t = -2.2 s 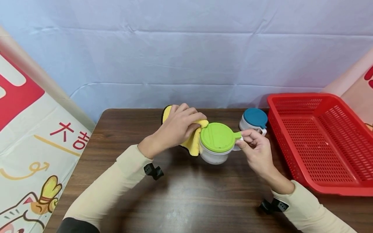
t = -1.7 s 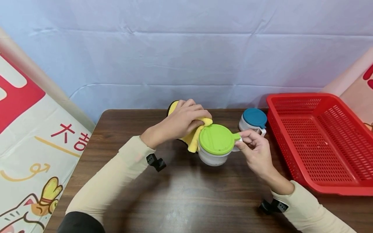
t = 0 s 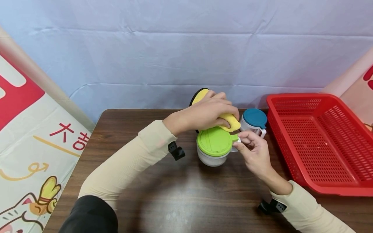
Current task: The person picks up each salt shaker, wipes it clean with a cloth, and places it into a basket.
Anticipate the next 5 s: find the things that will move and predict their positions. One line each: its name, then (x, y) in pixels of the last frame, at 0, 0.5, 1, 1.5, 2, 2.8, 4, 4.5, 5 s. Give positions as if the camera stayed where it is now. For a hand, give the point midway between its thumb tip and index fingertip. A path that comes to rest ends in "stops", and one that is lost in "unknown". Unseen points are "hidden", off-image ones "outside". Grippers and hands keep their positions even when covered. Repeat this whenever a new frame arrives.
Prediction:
clear salt shaker with green lid: (213, 146) (213, 147) (215, 146) (218, 143) stops
yellow cloth with black trim: (223, 120) (226, 121) (217, 119) (201, 125) (191, 128) (185, 139) (189, 140) (189, 136) (193, 131)
left hand: (238, 125) (239, 130) (234, 122) (223, 115) (210, 113) (202, 130) (207, 132) (208, 127) (213, 121)
right hand: (237, 140) (236, 142) (237, 140) (240, 138) (243, 137) (245, 136) (244, 137) stops

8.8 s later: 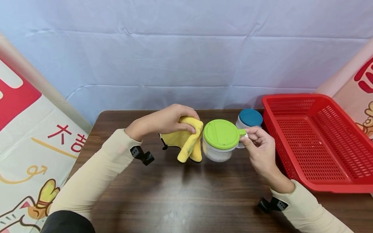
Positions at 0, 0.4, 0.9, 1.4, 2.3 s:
yellow cloth with black trim: (186, 138) (188, 139) (189, 135) (192, 129) (202, 121)
left hand: (202, 130) (205, 130) (207, 125) (211, 119) (223, 113)

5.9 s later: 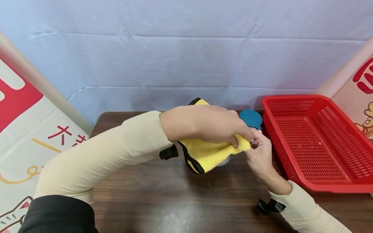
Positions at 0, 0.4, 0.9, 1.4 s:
clear salt shaker with green lid: hidden (222, 160) (220, 156) (218, 151)
yellow cloth with black trim: hidden (208, 147) (204, 141) (202, 136)

